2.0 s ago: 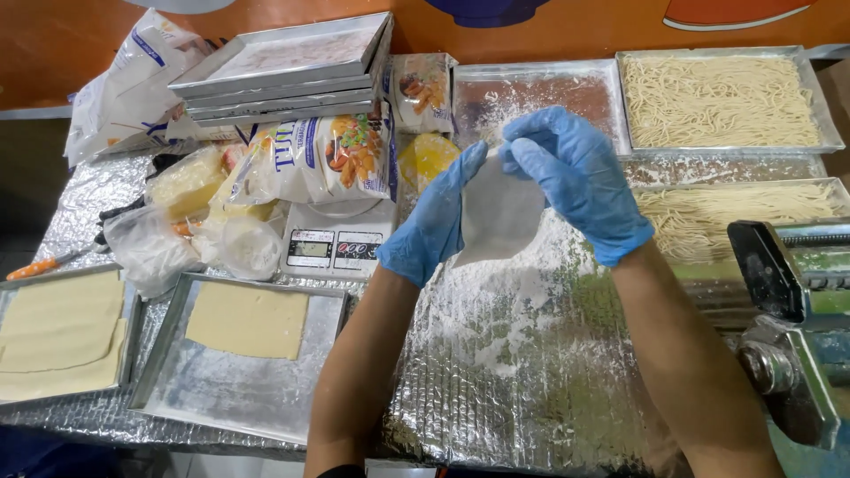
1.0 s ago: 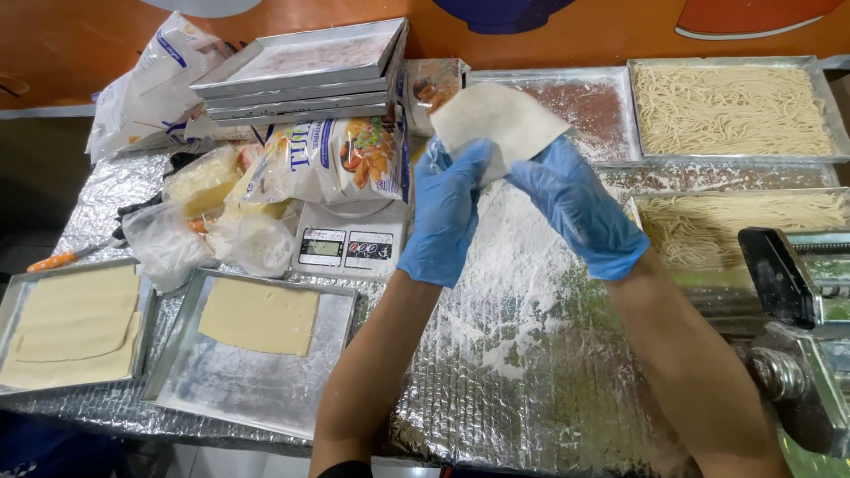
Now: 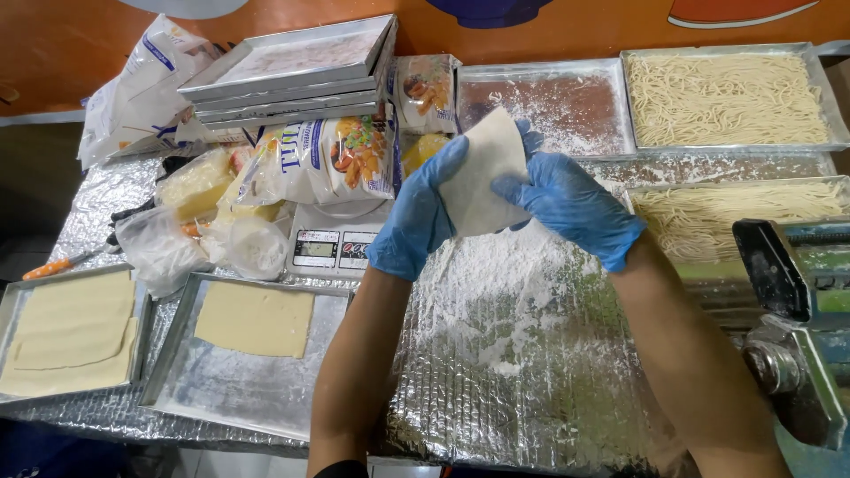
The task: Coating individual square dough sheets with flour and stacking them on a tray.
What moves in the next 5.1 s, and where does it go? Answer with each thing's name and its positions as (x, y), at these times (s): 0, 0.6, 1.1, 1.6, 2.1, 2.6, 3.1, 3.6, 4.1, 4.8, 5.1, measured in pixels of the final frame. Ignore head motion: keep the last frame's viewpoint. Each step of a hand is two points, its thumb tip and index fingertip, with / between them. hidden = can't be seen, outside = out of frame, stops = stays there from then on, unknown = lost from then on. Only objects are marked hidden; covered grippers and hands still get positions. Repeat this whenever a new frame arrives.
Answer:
square dough sheet: (483, 175) (478, 169) (490, 162) (477, 166) (476, 169) (496, 192) (508, 156) (482, 155) (487, 170) (507, 226) (515, 218)
left hand: (468, 132)/(482, 142) (478, 140)/(486, 145) (472, 136)/(501, 157) (462, 128)/(482, 136) (435, 119)/(453, 121) (474, 134)/(498, 142) (471, 132)/(525, 173) (447, 136)/(473, 141) (460, 122)/(490, 120) (479, 132)/(524, 160) (499, 141)/(524, 157)
right hand: (491, 186)/(499, 205) (482, 197)/(481, 203) (469, 206)/(467, 217) (507, 160)/(506, 173) (473, 167)/(472, 163) (495, 154)/(487, 160) (473, 214)/(470, 220) (518, 135)/(542, 112) (483, 186)/(487, 184) (483, 201)/(469, 197) (502, 153)/(502, 127)

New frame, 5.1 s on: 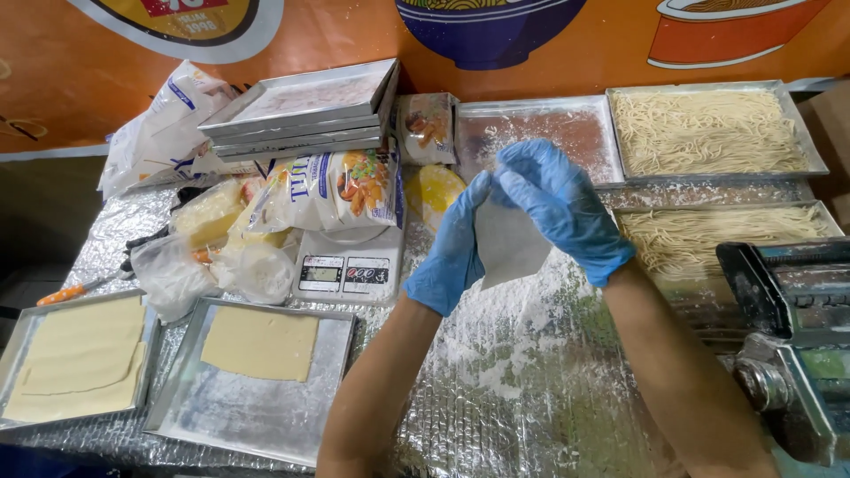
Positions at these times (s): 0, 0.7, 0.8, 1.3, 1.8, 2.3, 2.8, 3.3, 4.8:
square dough sheet: (510, 239) (480, 212) (491, 233) (500, 213) (513, 195) (475, 186) (491, 194) (495, 201) (499, 195)
left hand: (494, 169)/(517, 183) (460, 159)/(451, 142) (445, 164)/(442, 143) (445, 162)/(488, 147) (461, 173)/(503, 197) (453, 154)/(479, 155) (481, 172)/(505, 183) (477, 172)/(494, 206) (477, 161)/(521, 185)
right hand: (497, 179)/(497, 156) (458, 227)/(462, 232) (473, 211)/(475, 212) (491, 167)/(493, 175) (524, 144)/(526, 151) (488, 224)/(489, 236) (478, 223)/(471, 227) (467, 246)/(459, 252) (471, 241)/(466, 250)

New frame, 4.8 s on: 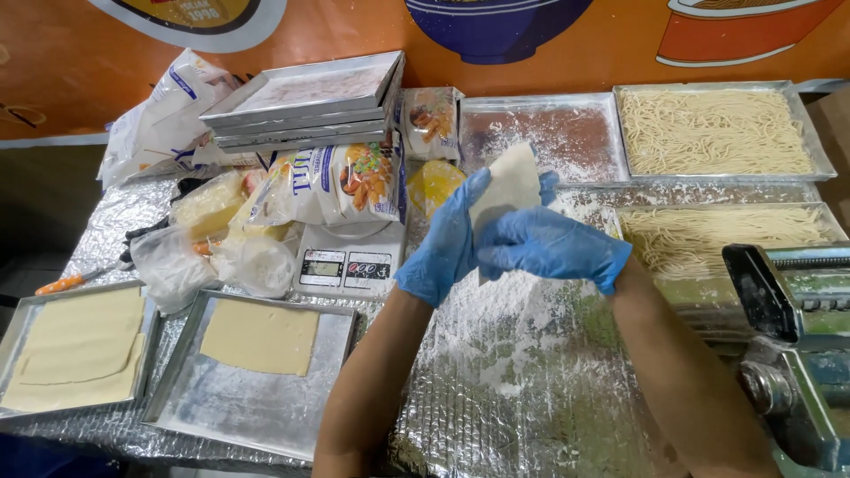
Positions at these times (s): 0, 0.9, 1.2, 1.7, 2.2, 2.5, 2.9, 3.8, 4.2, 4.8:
square dough sheet: (506, 194) (486, 205) (496, 203) (518, 190) (485, 196) (491, 196) (505, 197) (489, 192) (473, 185) (498, 187)
left hand: (485, 159)/(529, 185) (484, 178)/(470, 157) (462, 160)/(478, 131) (442, 169)/(490, 179) (473, 153)/(494, 154) (489, 161)/(506, 174) (472, 171)/(517, 195) (467, 153)/(474, 166) (453, 129)/(507, 134) (475, 160)/(502, 178)
right hand: (477, 240)/(472, 249) (470, 215)/(468, 224) (498, 172)/(489, 173) (526, 143)/(526, 151) (493, 237)/(502, 242) (502, 234)/(484, 229) (471, 242)/(460, 229) (482, 200)/(479, 193) (502, 269)/(512, 278) (465, 247)/(466, 249)

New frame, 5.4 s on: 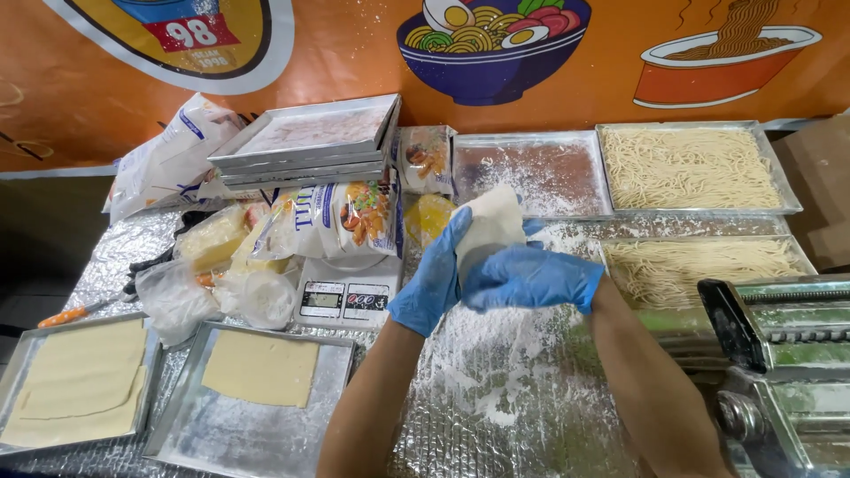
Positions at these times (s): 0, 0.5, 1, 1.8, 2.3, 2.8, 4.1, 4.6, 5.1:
square dough sheet: (490, 226) (478, 239) (470, 231) (480, 231) (483, 235) (496, 236) (484, 277) (493, 264) (431, 214)
left hand: (465, 207)/(511, 212) (457, 204)/(487, 202) (457, 205)/(475, 204) (459, 207)/(505, 220) (481, 210)/(527, 233) (475, 206)/(513, 222) (470, 207)/(514, 231) (467, 217)/(492, 215) (456, 204)/(444, 206)
right hand: (469, 295)/(457, 289) (514, 182)/(518, 175) (496, 273)/(505, 283) (474, 247)/(463, 254) (477, 274)/(467, 277) (462, 281)/(456, 282) (465, 267)/(458, 271) (487, 214)/(480, 202) (460, 295)/(439, 256)

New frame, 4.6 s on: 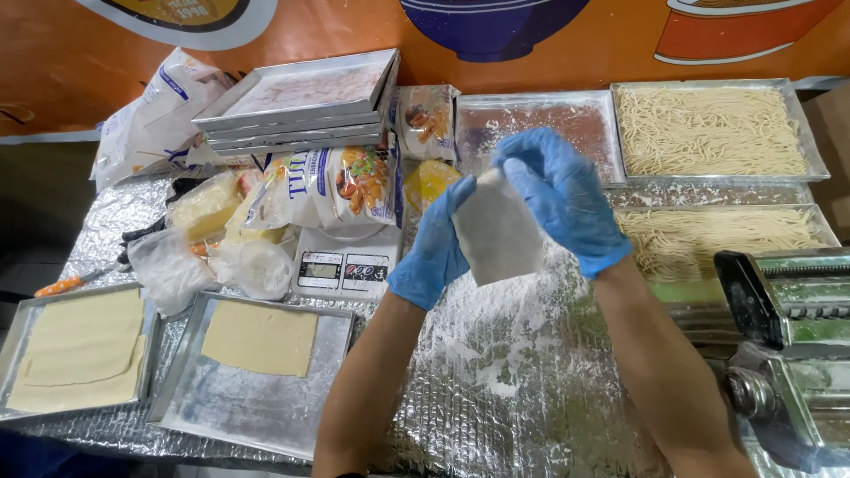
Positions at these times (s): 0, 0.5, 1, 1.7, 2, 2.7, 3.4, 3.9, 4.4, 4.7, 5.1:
square dough sheet: (498, 231) (432, 177) (532, 152) (464, 200) (481, 218) (482, 246) (483, 203) (485, 224) (493, 209) (484, 203) (474, 202)
left hand: (471, 181)/(498, 179) (459, 166)/(447, 168) (444, 166)/(475, 162) (442, 166)/(496, 154) (474, 171)/(500, 167) (458, 165)/(523, 192) (437, 180)/(458, 180) (470, 170)/(507, 166) (469, 165)/(521, 200) (466, 168)/(483, 179) (459, 154)/(480, 151)
right hand: (493, 177)/(486, 163) (462, 264)/(441, 222) (512, 142)/(511, 131) (493, 253)/(495, 264) (493, 186)/(481, 192) (467, 232)/(454, 233) (481, 202)/(483, 209) (489, 204)/(477, 212) (472, 243)/(455, 241) (515, 149)/(521, 128) (493, 208)/(484, 206)

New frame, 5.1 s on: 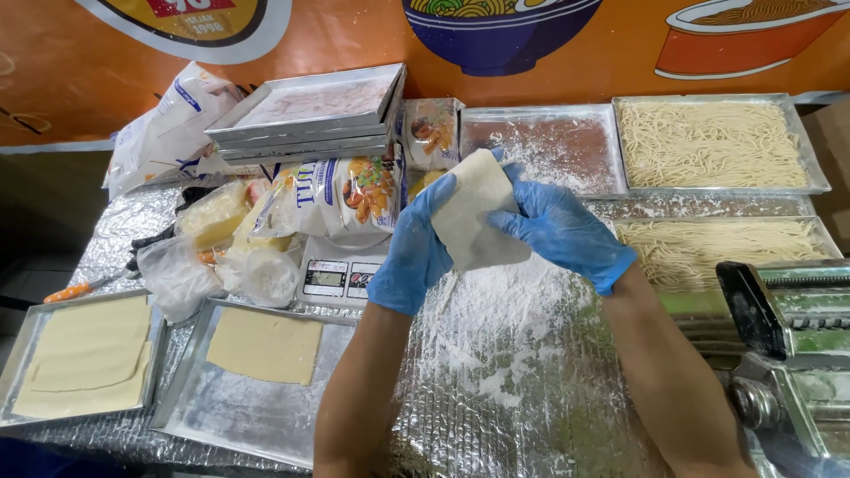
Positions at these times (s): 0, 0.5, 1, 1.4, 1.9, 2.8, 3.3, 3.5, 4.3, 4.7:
square dough sheet: (478, 212) (494, 228) (508, 212) (460, 184) (487, 164) (474, 212) (486, 209) (493, 213) (502, 215) (475, 208)
left hand: (464, 167)/(484, 163) (479, 177)/(512, 188) (484, 182)/(527, 212) (442, 173)/(463, 173) (432, 170)/(454, 150) (454, 164)/(497, 166) (461, 175)/(512, 191) (476, 172)/(528, 194) (472, 181)/(526, 204) (457, 176)/(465, 183)
right hand: (497, 219)/(488, 217) (491, 208)/(481, 231) (478, 255)/(467, 251) (510, 209)/(507, 200) (493, 177)/(496, 167) (485, 241)/(482, 248) (474, 250)/(470, 255) (466, 264)/(457, 260) (480, 253)/(461, 243) (490, 211)/(498, 207)

